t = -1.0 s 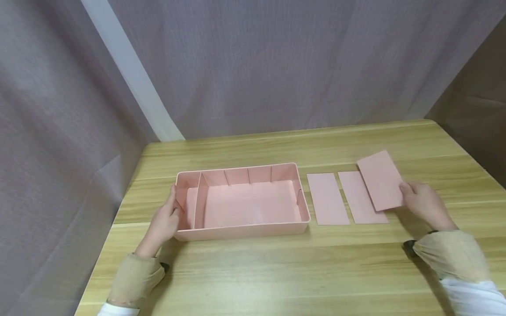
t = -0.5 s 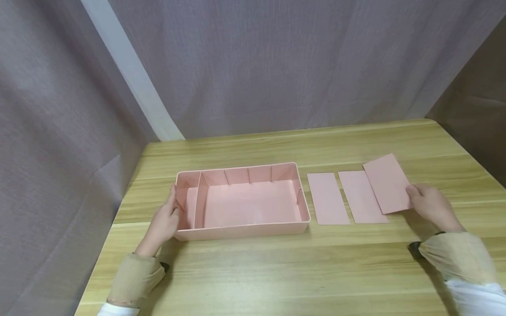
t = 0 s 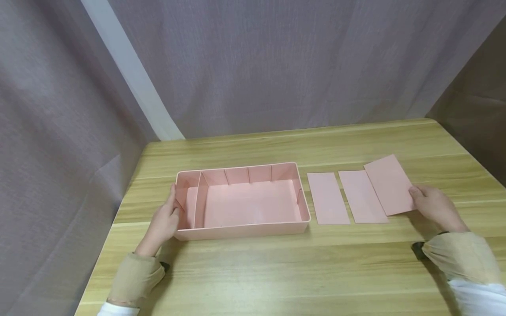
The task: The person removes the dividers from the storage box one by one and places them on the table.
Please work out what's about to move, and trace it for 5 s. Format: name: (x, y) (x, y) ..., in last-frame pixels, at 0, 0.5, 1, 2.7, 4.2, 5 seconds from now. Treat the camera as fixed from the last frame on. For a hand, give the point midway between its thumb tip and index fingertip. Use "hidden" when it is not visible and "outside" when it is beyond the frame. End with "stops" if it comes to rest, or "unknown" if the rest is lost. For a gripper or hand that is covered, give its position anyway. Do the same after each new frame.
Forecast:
pink divider panel: (391, 185) (393, 188) (395, 189) (394, 195) stops
right hand: (418, 186) (422, 189) (426, 194) (425, 207) (415, 195) (411, 185)

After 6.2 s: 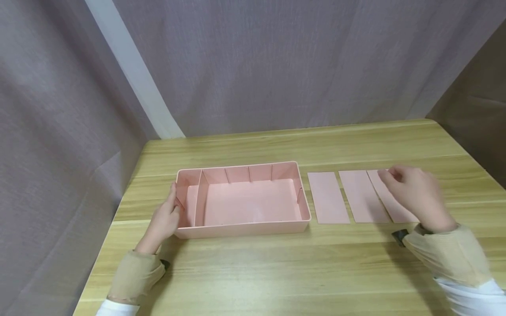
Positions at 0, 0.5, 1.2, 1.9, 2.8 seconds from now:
right hand: (393, 178) (381, 177) (360, 173) (345, 172) (330, 171)

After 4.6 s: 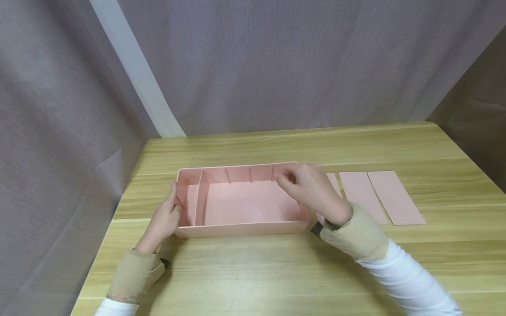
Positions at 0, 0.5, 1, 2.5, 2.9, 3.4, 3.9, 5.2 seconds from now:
right hand: (293, 180) (282, 182) (272, 186) (244, 199) (238, 202) (229, 206) (223, 209) (209, 213)

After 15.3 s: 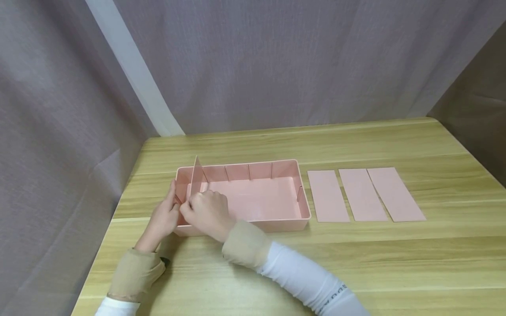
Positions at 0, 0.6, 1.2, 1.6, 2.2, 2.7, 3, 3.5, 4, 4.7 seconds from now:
pink divider panel: (196, 183) (196, 181) (196, 179) (194, 179) (197, 177) (198, 177) (199, 177) (202, 178) (206, 179) (216, 179)
right hand: (202, 208) (202, 206) (202, 204) (203, 204) (208, 202) (215, 200) (219, 197) (224, 195) (231, 195) (244, 193)

